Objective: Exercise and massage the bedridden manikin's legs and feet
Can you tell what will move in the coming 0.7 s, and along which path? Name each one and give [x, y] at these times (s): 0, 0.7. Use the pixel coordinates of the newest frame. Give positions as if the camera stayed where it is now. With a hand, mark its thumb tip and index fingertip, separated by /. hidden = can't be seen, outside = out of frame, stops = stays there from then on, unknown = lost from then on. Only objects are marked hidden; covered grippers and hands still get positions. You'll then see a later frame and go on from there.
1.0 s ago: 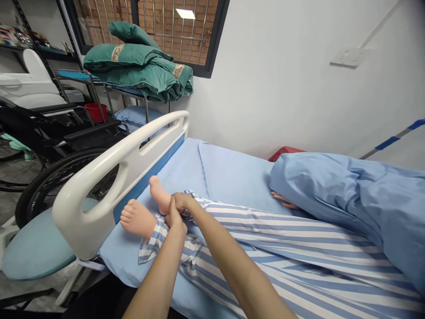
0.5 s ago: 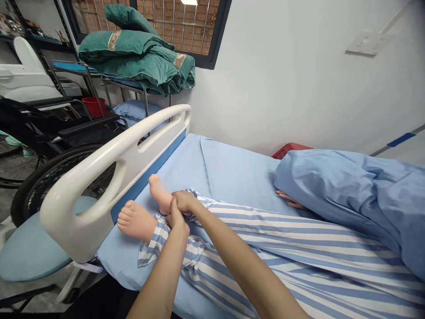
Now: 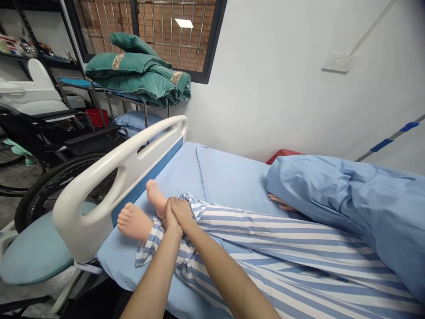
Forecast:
left hand: [143, 206]/[150, 210] [127, 204]/[134, 213]

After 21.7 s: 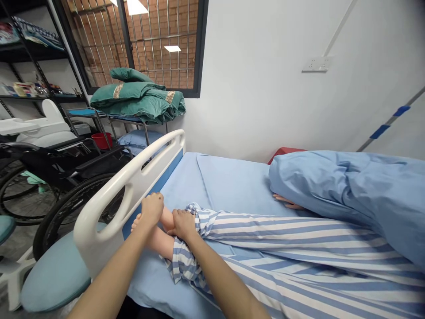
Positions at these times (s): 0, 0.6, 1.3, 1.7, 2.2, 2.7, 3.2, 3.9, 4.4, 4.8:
left hand: [157, 198]/[159, 199] [157, 198]/[158, 200] [160, 198]/[161, 197] [154, 204]/[154, 194] [144, 215]/[142, 214] [147, 214]/[145, 219] [156, 216]/[150, 219] [142, 214]/[142, 220] [140, 219]/[143, 222] [154, 218]/[149, 224]
right hand: [168, 233]/[175, 217] [168, 234]/[175, 217] [168, 233]/[175, 217] [168, 234]/[175, 217] [168, 231]/[172, 217] [155, 260]/[158, 237] stops

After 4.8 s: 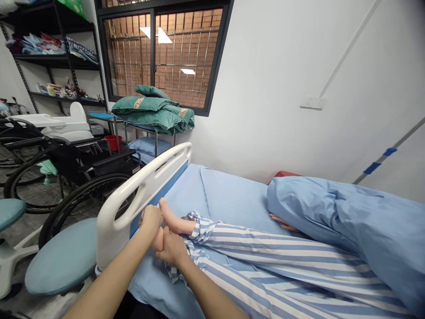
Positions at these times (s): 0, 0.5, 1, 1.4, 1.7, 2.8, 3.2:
left hand: [162, 217]/[157, 222] [159, 215]/[158, 218] [152, 213]/[152, 217] [151, 215]/[148, 219] [154, 213]/[153, 217] [152, 212]/[151, 217] [152, 212]/[149, 215]

